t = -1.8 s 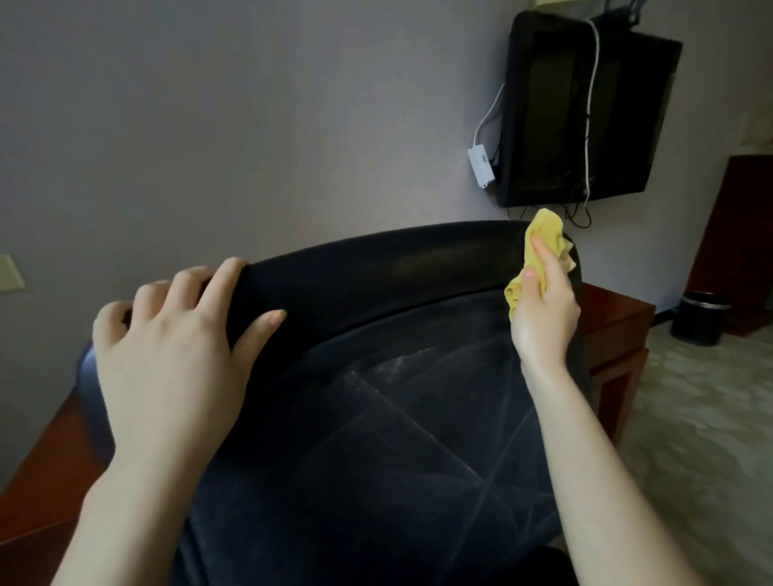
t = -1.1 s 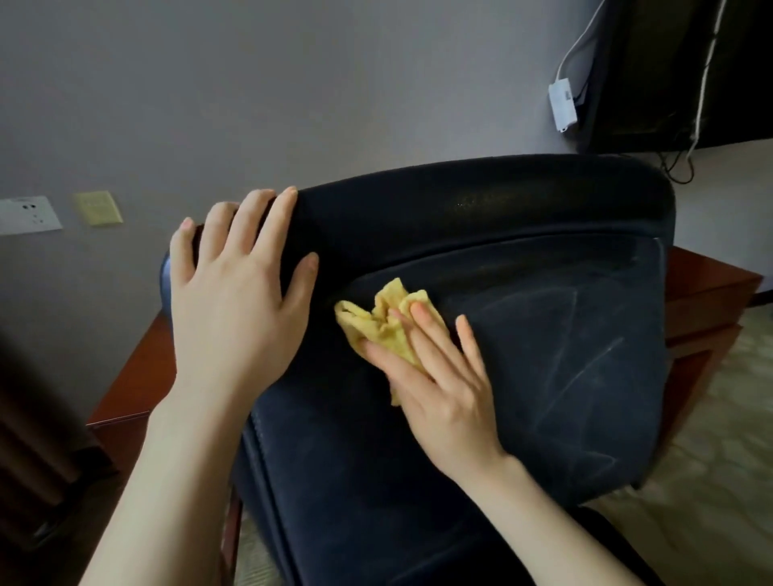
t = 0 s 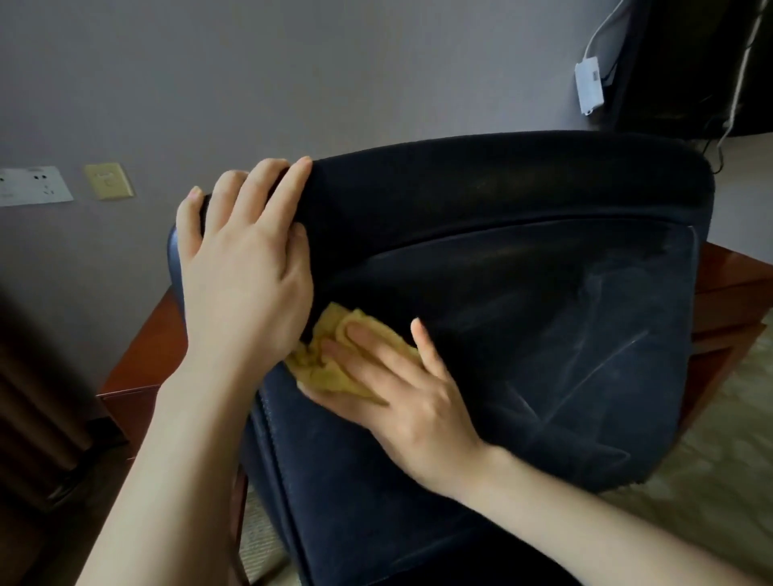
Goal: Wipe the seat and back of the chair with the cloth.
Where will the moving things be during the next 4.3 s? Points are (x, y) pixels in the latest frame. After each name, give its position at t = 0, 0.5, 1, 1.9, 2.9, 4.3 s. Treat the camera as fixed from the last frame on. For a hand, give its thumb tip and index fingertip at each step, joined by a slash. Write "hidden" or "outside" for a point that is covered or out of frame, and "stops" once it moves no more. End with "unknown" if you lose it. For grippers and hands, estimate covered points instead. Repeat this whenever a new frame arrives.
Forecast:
yellow cleaning cloth: (345, 353) (338, 304) (183, 218) (341, 262) (483, 259) (595, 341)
left hand: (292, 219)/(297, 155) (268, 338)/(242, 251) (203, 419)/(165, 340) (177, 442)/(192, 378) (290, 385)/(225, 319) (449, 339)/(446, 265)
right hand: (351, 382)/(308, 367) (362, 308)/(312, 322) (225, 245)/(168, 233) (376, 274)/(326, 267) (497, 284)/(470, 256) (584, 371)/(574, 326)

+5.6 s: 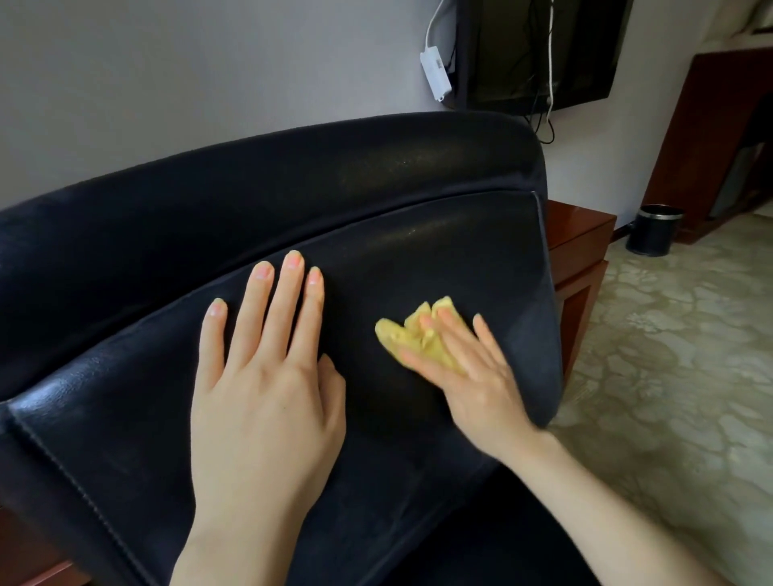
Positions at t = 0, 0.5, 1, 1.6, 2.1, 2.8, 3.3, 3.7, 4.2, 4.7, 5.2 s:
yellow cleaning cloth: (420, 336) (525, 192) (541, 342) (524, 301) (514, 224) (451, 368) (291, 226) (274, 452) (349, 423) (107, 427) outside
left hand: (317, 359)/(305, 273) (323, 354)/(306, 271) (326, 355)/(305, 270) (337, 365)/(306, 271) (337, 368)/(306, 271) (334, 371)/(311, 272) (237, 536)/(142, 429) outside/(107, 505) outside/(111, 514) outside outside
right hand: (447, 350)/(404, 330) (518, 233)/(513, 191) (520, 372)/(532, 335) (505, 331)/(511, 295) (511, 262)/(507, 224) (459, 377)/(433, 362) (322, 260)/(275, 232) (303, 449)/(246, 475) (357, 427)/(330, 440) (161, 437)/(79, 461) outside

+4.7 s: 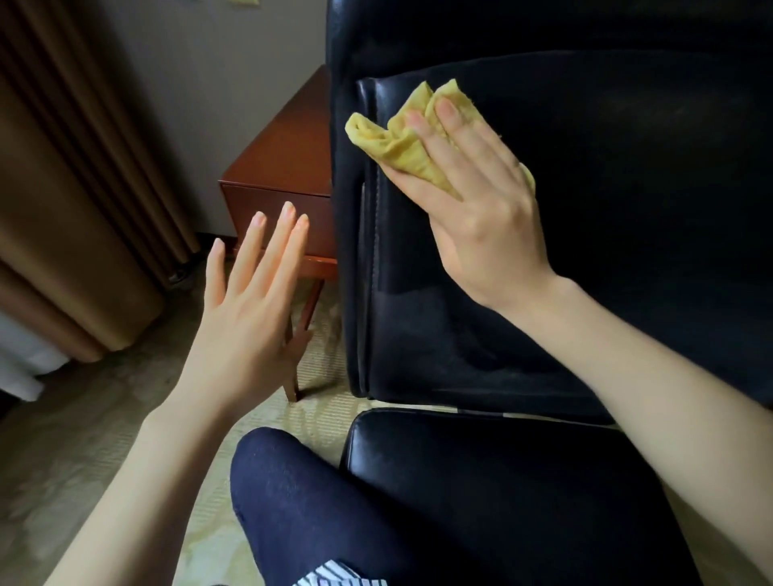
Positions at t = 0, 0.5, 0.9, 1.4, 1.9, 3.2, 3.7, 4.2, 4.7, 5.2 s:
yellow cleaning cloth: (417, 135) (375, 322) (444, 366) (395, 242) (380, 315) (512, 248) (511, 399) (613, 339) (688, 224) (690, 397)
left hand: (298, 331)/(300, 218) (283, 318)/(315, 231) (345, 326)/(376, 244) (302, 318)/(316, 226) (311, 351)/(332, 248) (393, 373)/(439, 300) (463, 382)/(509, 318) (471, 379)/(528, 313) (473, 378)/(531, 318) (569, 379)/(625, 331)
right hand: (439, 168)/(391, 150) (374, 336)/(360, 320) (451, 375)/(431, 370) (409, 255)/(362, 254) (343, 333)/(332, 310) (532, 269)/(486, 251) (516, 406)/(493, 393) (616, 345)/(591, 334) (683, 257)/(676, 214) (643, 393)/(696, 377)

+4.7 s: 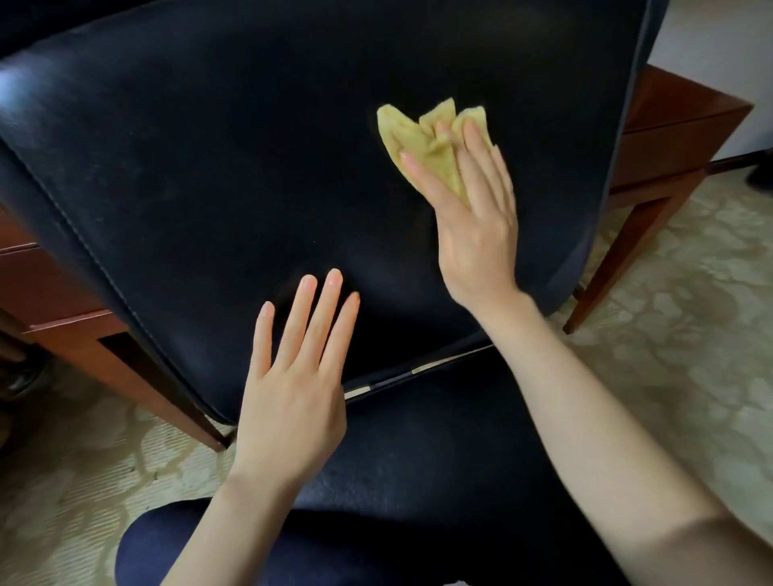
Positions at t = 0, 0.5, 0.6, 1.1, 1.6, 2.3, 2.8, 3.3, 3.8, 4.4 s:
yellow cleaning cloth: (432, 147) (513, 300) (524, 311) (607, 223) (523, 270) (611, 224) (395, 208) (138, 417) (172, 472) (274, 360)
left hand: (307, 372)/(339, 289) (402, 331)/(431, 266) (399, 329)/(430, 265) (397, 333)/(427, 268) (398, 333)/(426, 268) (391, 341)/(424, 274) (376, 342)/(378, 282) (109, 443)/(141, 422) (119, 437)/(140, 439) (232, 420)/(166, 362)
right hand: (446, 180)/(416, 142) (481, 312)/(510, 281) (501, 318)/(539, 297) (579, 244)/(614, 213) (494, 291)/(514, 263) (591, 242)/(618, 210) (413, 241)/(370, 207) (182, 454)/(125, 448) (179, 501)/(179, 444) (274, 295)/(269, 271)

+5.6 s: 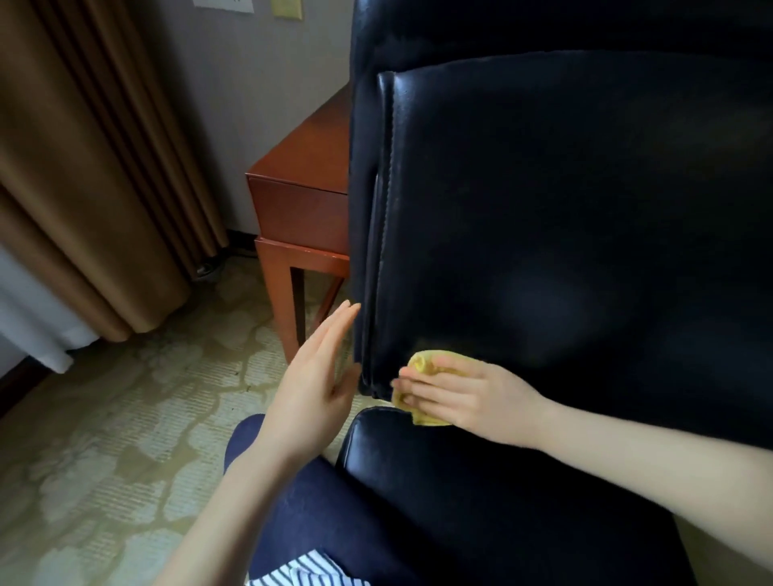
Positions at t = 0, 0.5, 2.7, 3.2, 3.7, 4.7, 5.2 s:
yellow cleaning cloth: (432, 384) (460, 284) (494, 376) (601, 429) (699, 477) (358, 188) outside
left hand: (352, 366)/(362, 299) (338, 386)/(348, 308) (386, 394)/(441, 339) (447, 412)/(501, 369) (457, 416)/(506, 369) (289, 191)/(304, 80) outside
right hand: (438, 392)/(413, 390) (470, 282)/(433, 272) (484, 382)/(453, 362) unknown

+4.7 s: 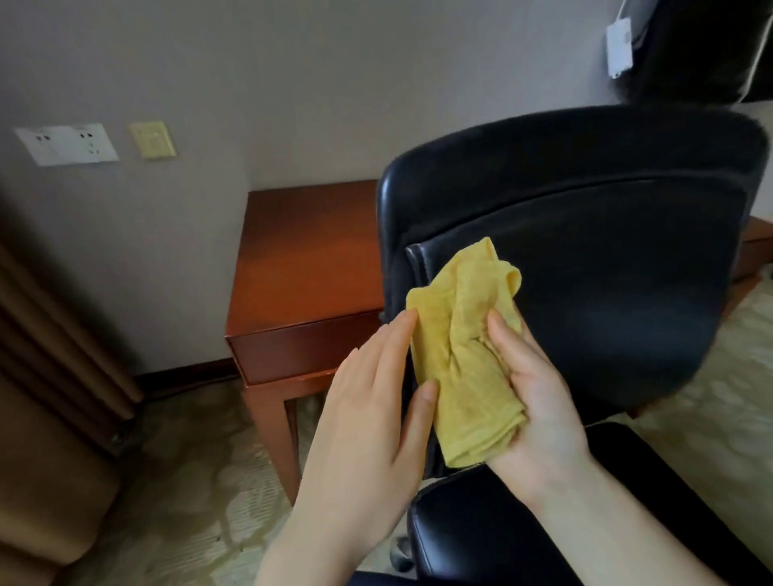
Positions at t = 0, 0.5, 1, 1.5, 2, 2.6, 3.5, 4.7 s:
yellow cleaning cloth: (466, 353) (533, 72) (549, 153) (527, 223) (517, 191) (528, 29) hidden hidden
black leather office chair: (574, 266) (574, 266) (574, 266) (529, 289) (470, 324) (481, 524) outside hidden
left hand: (443, 383)/(427, 303) (442, 5)/outside (423, 161)/(445, 113) (414, 170)/(428, 125) (358, 181)/(391, 143) (443, 70)/(488, 73) (514, 229)/(527, 356) unknown
right hand: (488, 315)/(457, 278) (555, 25)/(517, 28) (600, 91)/(564, 116) (577, 161)/(571, 142) (543, 123)/(549, 122) outside unknown

